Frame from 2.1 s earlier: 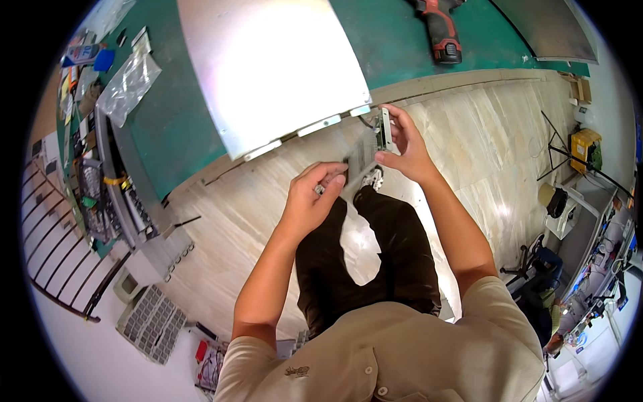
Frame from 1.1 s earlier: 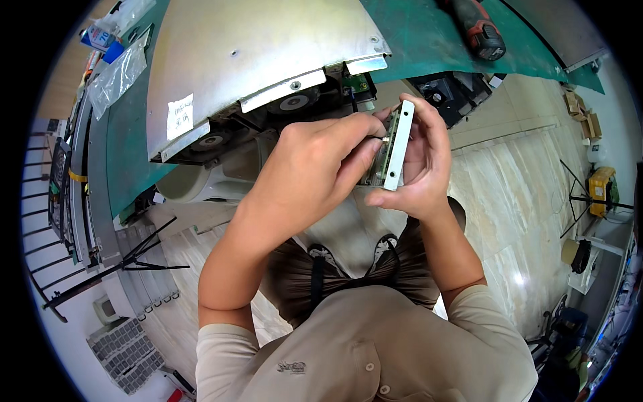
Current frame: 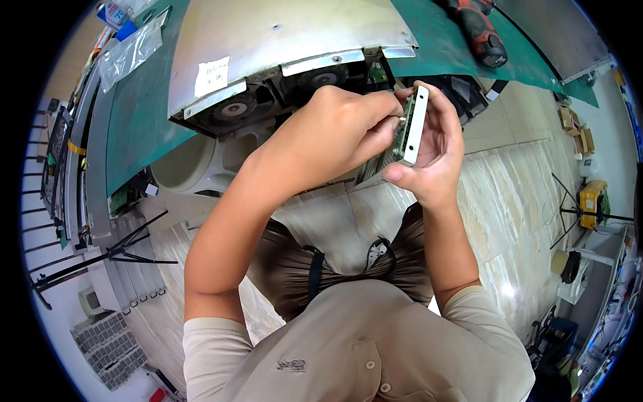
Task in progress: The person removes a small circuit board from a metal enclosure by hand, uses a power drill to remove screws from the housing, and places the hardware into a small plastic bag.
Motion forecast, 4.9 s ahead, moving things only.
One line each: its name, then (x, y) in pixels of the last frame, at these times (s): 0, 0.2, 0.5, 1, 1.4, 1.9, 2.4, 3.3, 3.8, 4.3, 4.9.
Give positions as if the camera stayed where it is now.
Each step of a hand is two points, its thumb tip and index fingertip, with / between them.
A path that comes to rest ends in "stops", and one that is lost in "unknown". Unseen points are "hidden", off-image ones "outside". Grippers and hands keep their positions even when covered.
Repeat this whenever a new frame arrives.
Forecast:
right hand: (380, 176)/(422, 81) (385, 173)/(421, 82) (390, 166)/(418, 83) (388, 164)/(414, 83) (389, 165)/(410, 83) (389, 167)/(409, 83) (387, 166)/(410, 83) (384, 161)/(407, 81) (386, 164)/(411, 84) (376, 165)/(419, 83) (379, 169)/(416, 82)

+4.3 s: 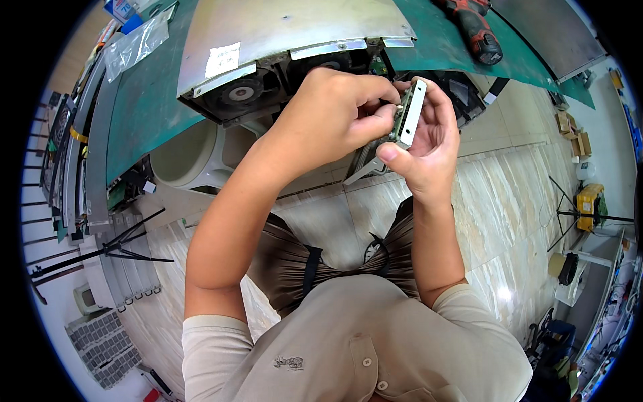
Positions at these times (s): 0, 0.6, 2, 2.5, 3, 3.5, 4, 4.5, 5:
right hand: (376, 152)/(418, 77) (380, 157)/(415, 76) (390, 153)/(414, 73) (385, 148)/(414, 71) (396, 148)/(415, 72) stops

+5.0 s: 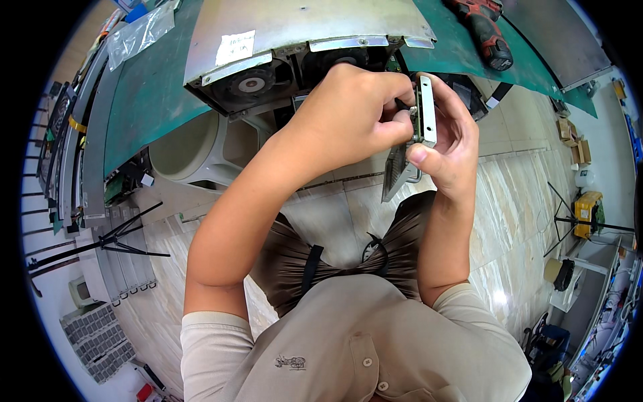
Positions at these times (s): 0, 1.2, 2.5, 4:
perforated metal panel with small green circuit board: (413, 140) (415, 128) (446, 135) (415, 206)
short black cable with white connector: (406, 107) hidden (404, 107) (413, 95)
left hand: (401, 118)/(403, 104) (398, 120)/(407, 109) (387, 115)/(402, 104) (361, 257)/(357, 176)
right hand: (407, 151)/(423, 74) (398, 165)/(423, 75) (415, 185)/(476, 88) (514, 226)/(462, 127)

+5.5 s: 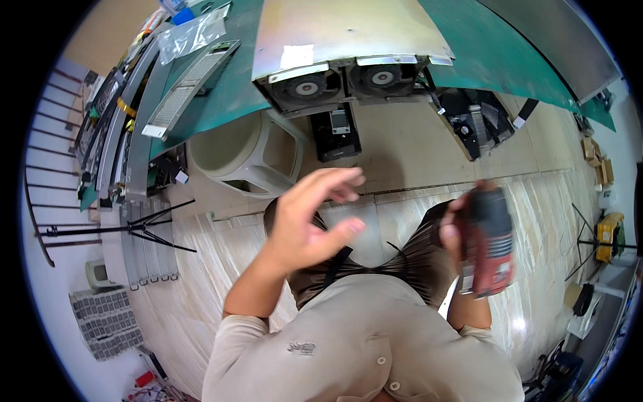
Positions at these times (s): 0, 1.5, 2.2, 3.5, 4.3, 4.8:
red and black power drill: (485, 239) (368, 225) (370, 220) (365, 214) (361, 218) (370, 230)
left hand: (364, 226)/(352, 169) (332, 159)/(334, 124) (359, 124)/(352, 101) (308, 150)/(316, 144) (334, 98)/(349, 113) (340, 99)/(347, 111)
right hand: (445, 223)/(470, 182) (338, 232)/(368, 170) (345, 229)/(373, 169) (327, 229)/(358, 164) (338, 224)/(366, 168) (361, 236)/(374, 178)

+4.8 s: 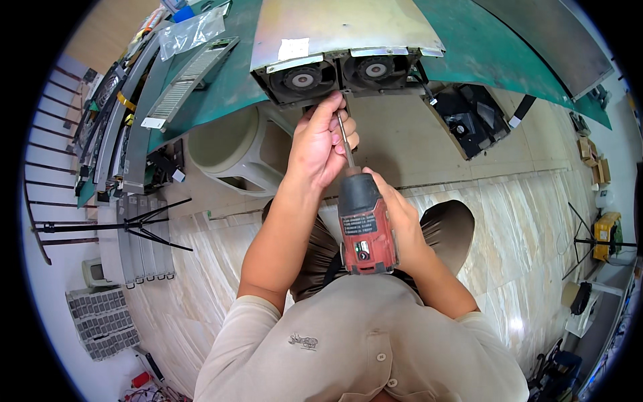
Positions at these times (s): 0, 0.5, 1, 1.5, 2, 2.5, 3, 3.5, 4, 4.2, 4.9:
red and black power drill: (365, 223) (395, 227) (395, 214) (386, 197) (395, 195) (377, 200) (374, 199) (361, 201) (365, 196) (349, 199) (433, 231)
left hand: (335, 93)/(341, 105) (332, 94)/(342, 103) (332, 135)/(336, 151) (325, 147)/(335, 173) (322, 102)/(327, 137) (329, 71)/(364, 77) (337, 58)/(358, 69) (334, 60)/(354, 68) (328, 54)/(354, 66) (334, 54)/(355, 70) (338, 110)/(349, 127)
right hand: (356, 229)/(368, 170) (364, 222)/(384, 164) (362, 213)/(385, 152) (342, 196)/(365, 151) (318, 214)/(331, 185) (315, 219)/(332, 199) (326, 219)/(369, 138) (329, 215)/(370, 135) (326, 212)/(371, 136) (337, 211)/(370, 135) (385, 230)/(416, 174)

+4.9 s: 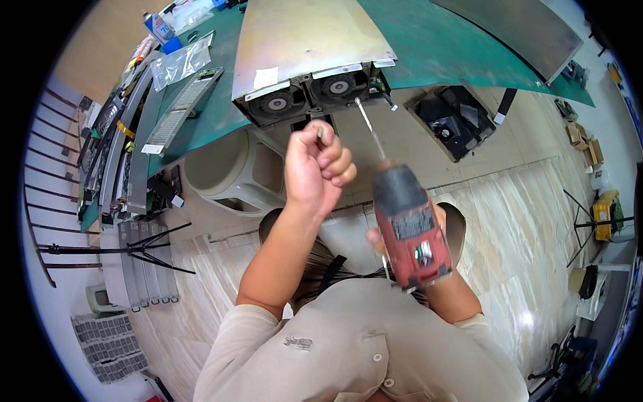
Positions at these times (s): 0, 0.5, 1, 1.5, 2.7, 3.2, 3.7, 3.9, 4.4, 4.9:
red and black power drill: (410, 227) (411, 187) (412, 183) (408, 189) (379, 245) (353, 200) (359, 199) (362, 201) (323, 204) (339, 201)
left hand: (311, 127)/(322, 141) (327, 148)/(334, 175) (324, 129)/(327, 161) (351, 87)/(371, 90) (263, 135)/(282, 142) (271, 138)/(281, 161) (290, 114)/(316, 124) (307, 114)/(329, 123) (289, 108)/(309, 114) (293, 105)/(317, 100)
right hand: (365, 231)/(387, 176) (368, 194)/(381, 175) (342, 195)/(349, 177) (349, 200)/(357, 194) (355, 249)/(346, 198) (327, 205)/(341, 143) (314, 211)/(328, 173) (311, 212)/(322, 186) (286, 220)/(307, 164) (344, 207)/(340, 127)

